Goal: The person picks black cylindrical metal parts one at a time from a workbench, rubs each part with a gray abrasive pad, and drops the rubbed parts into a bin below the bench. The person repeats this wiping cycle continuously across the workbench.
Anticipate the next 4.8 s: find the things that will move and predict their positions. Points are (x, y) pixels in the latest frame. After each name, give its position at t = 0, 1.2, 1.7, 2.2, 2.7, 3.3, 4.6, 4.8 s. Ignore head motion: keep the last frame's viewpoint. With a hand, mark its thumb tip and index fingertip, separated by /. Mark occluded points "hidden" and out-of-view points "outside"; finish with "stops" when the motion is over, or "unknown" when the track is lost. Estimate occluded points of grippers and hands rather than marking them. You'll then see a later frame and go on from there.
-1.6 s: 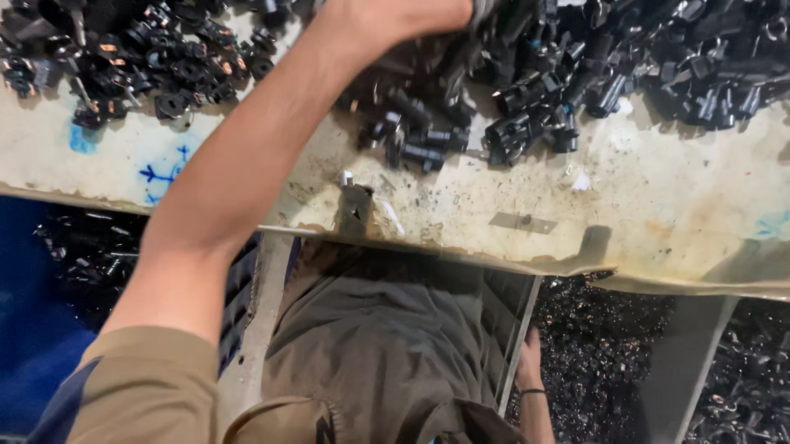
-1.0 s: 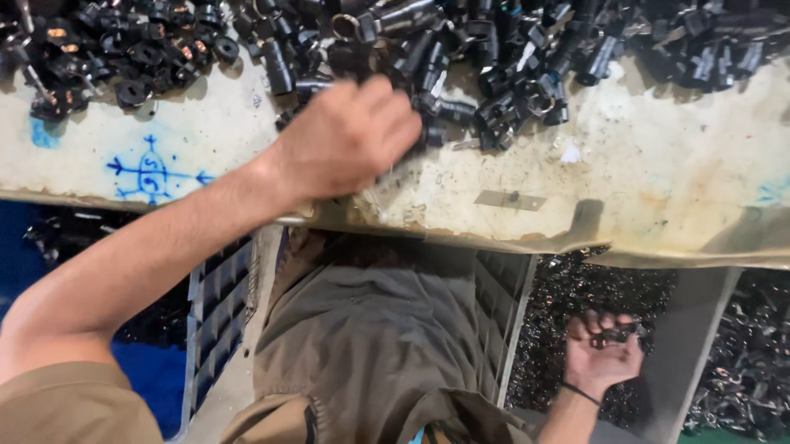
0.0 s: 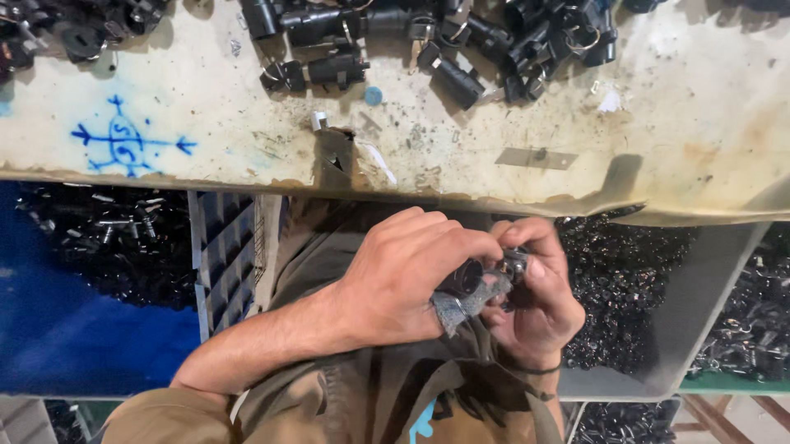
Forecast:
black lock cylinder with keys: (259, 16) (160, 52) (442, 255) (450, 301) (415, 300) (67, 242) hidden hidden
black lock cylinder with keys: (333, 70) (333, 70) (333, 70) (333, 70) (333, 70) (333, 70) outside hidden
handful of small black switch inserts: (513, 265) (478, 234) (469, 256) hidden hidden (517, 220) (468, 232) (473, 232)
left hand: (485, 298)/(487, 252) (215, 76)/(119, 6) (434, 307)/(434, 264) (444, 348)/(472, 217) (418, 363)/(435, 204) (185, 283)/(120, 185) (82, 263)/(23, 262) (189, 178)/(120, 123)
right hand: (537, 261)/(516, 240) (506, 214)/(471, 191) (485, 275)/(484, 251) (455, 311)/(465, 286) (419, 303)/(425, 290) (533, 220)/(523, 188) (491, 218)/(460, 190) (500, 232)/(471, 192)

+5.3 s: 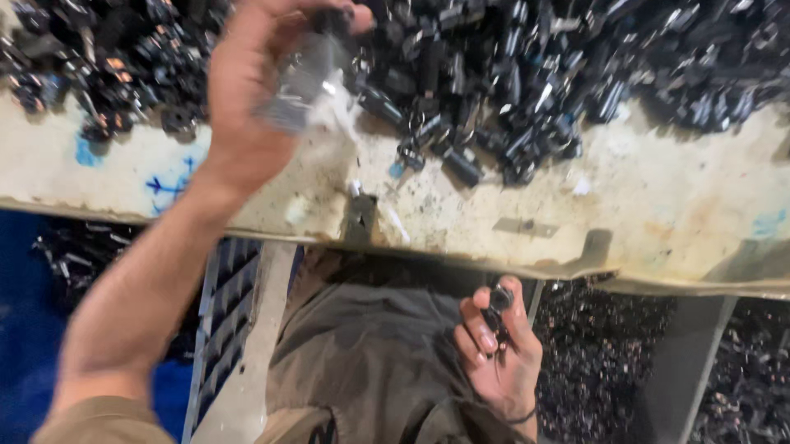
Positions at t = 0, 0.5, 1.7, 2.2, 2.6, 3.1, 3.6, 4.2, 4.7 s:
black lock cylinder with keys: (328, 27) (465, 329) hidden hidden hidden hidden hidden hidden hidden
black lock cylinder with keys: hidden (377, 115) (355, 156) (451, 343) (448, 342) (341, 229) (413, 321) (439, 336) (431, 346)
handful of small black switch inserts: (497, 308) (474, 319) (504, 289) (487, 292) (475, 295) (460, 298) (471, 307) (453, 335) (463, 322)
left hand: (357, 86)/(356, 30) (454, 369)/(485, 257) (391, 203)/(384, 162) (452, 384)/(485, 273) (437, 351)/(452, 311) (379, 250)/(370, 199) (431, 350)/(426, 291) (457, 373)/(473, 261) (422, 372)/(475, 260)
right hand: (519, 305)/(511, 286) (471, 327)/(491, 318) (522, 298)/(515, 261) (466, 339)/(474, 322) (483, 331)/(481, 315) (479, 290)/(466, 261) (504, 312)/(494, 288) (440, 343)/(462, 328) (442, 336)/(449, 322)

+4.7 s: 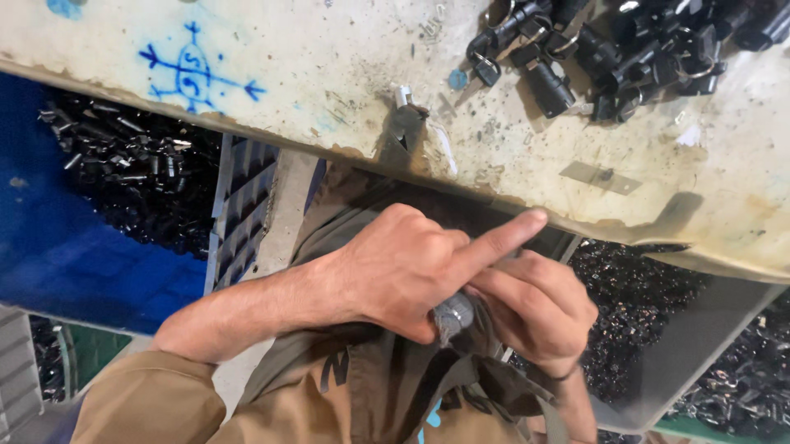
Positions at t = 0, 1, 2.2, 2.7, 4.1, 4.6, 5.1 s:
black lock cylinder with keys: (548, 89) (548, 89) (469, 320) hidden hidden hidden hidden
black lock cylinder with keys: (512, 25) (512, 25) (512, 25) (518, 35) (466, 315) hidden hidden
handful of small black switch inserts: (501, 276) (528, 252) hidden (554, 278) hidden hidden hidden
left hand: (441, 318)/(533, 209) (289, 178)/(291, 138) (426, 327)/(537, 234) (480, 85)/(507, 36) (444, 321)/(539, 229) unknown
right hand: (471, 285)/(484, 273) (569, 246)/(531, 224) (474, 316)/(477, 281) (590, 273)/(543, 277) (477, 303)/(485, 275) (576, 260)/(583, 256) (539, 260)/(556, 248)

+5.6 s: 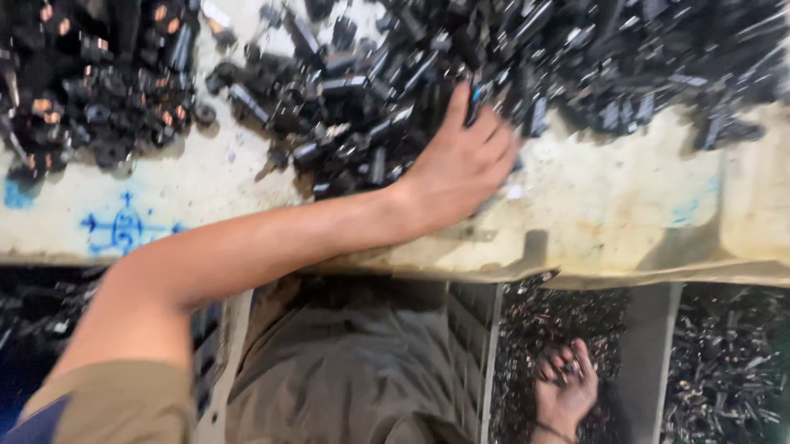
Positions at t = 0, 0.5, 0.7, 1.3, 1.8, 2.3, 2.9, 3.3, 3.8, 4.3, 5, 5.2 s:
black lock cylinder with keys: hidden hidden (447, 157) (368, 319) (393, 333) (424, 363) hidden hidden hidden hidden hidden hidden
black lock cylinder with keys: hidden hidden hidden (294, 187) (294, 187) (294, 187) (294, 187) (293, 178) (378, 324) (409, 359) (80, 301) hidden
handful of small black switch inserts: (568, 369) (638, 382) (621, 361) (470, 333) (445, 339) (433, 325) (422, 312) (451, 307) (435, 327) (423, 341) (457, 285) (422, 318)
left hand: (485, 176)/(512, 132) (414, 174)/(416, 161) (426, 170)/(430, 153) (416, 342)/(402, 320) (419, 359)/(407, 295) (409, 407)/(450, 291) (230, 267)/(171, 220) (327, 205)/(292, 182) (400, 354)/(392, 298) (403, 381)/(425, 277) (172, 334)/(165, 260) (286, 207)/(301, 165)
right hand: (586, 351)/(583, 338) (670, 375)/(671, 354) (652, 356)/(636, 349) (500, 333)/(485, 309) (447, 348)/(472, 329) (440, 355)/(449, 340) (445, 288)/(422, 278) (467, 300)/(447, 282) (453, 339)/(456, 311) (405, 348)/(421, 333) (472, 267)/(449, 256) (447, 293)/(416, 281)

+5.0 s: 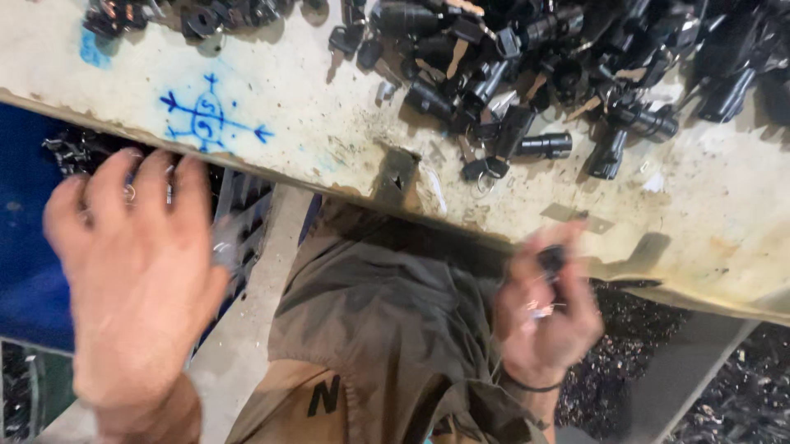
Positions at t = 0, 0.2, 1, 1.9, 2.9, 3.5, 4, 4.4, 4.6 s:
black lock cylinder with keys: (430, 101) (421, 94) (485, 322) hidden hidden hidden hidden hidden hidden
black lock cylinder with keys: hidden hidden hidden (557, 17) (468, 334) (452, 289) hidden hidden hidden
black lock cylinder with keys: (509, 133) (509, 133) (509, 133) (509, 133) (509, 133) (509, 133) (534, 130) (430, 181) (484, 298)
handful of small black switch inserts: (551, 274) (500, 298) hidden (594, 324) hidden hidden (568, 305) (561, 292) (535, 326)
left hand: (240, 244)/(244, 165) (384, 135)/(418, 87) (469, 369)/(512, 279) (506, 87)/(532, 69) (429, 361)/(534, 255) (395, 327)/(455, 227) (516, 152)/(515, 110) (482, 216)/(498, 161) (490, 336)/(526, 234)
right hand: (573, 259)/(554, 240) (536, 279)/(507, 258) (507, 325)/(518, 314) (611, 312)/(615, 305) (471, 319)/(491, 311) (491, 318)/(504, 291) (593, 318)/(576, 285) (573, 308)/(576, 270) (540, 335)/(565, 314)

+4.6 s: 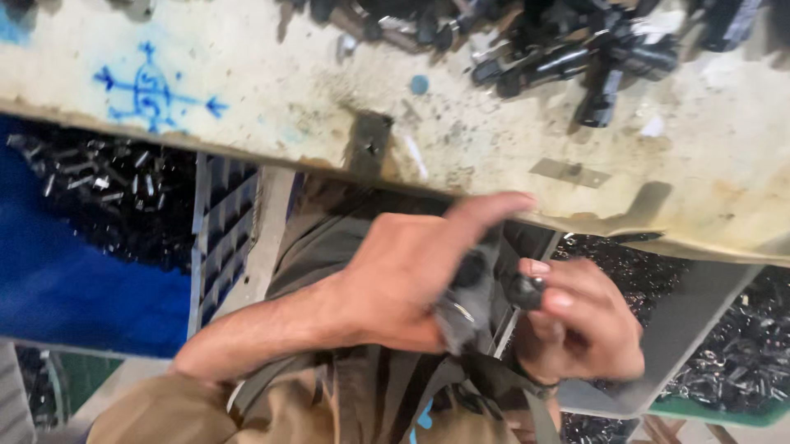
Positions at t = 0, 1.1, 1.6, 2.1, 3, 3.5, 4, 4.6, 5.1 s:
black lock cylinder with keys: (549, 65) (574, 49) (450, 261) (385, 142) (461, 317) hidden hidden hidden hidden
handful of small black switch inserts: (526, 291) (558, 281) (550, 287) (562, 252) (548, 231) (540, 218) (552, 265) hidden hidden
left hand: (480, 305)/(511, 194) (536, 101)/(550, 54) (470, 298)/(483, 248) (432, 172)/(431, 99) (441, 364)/(523, 224) (202, 244)/(181, 138) unknown
right hand: (532, 301)/(556, 276) (590, 276)/(558, 264) (586, 293)/(571, 276) (591, 249)/(559, 230) (488, 312)/(501, 300) (557, 234)/(549, 195) (583, 268)/(560, 245) (494, 298)/(508, 283) (644, 289)/(653, 282)

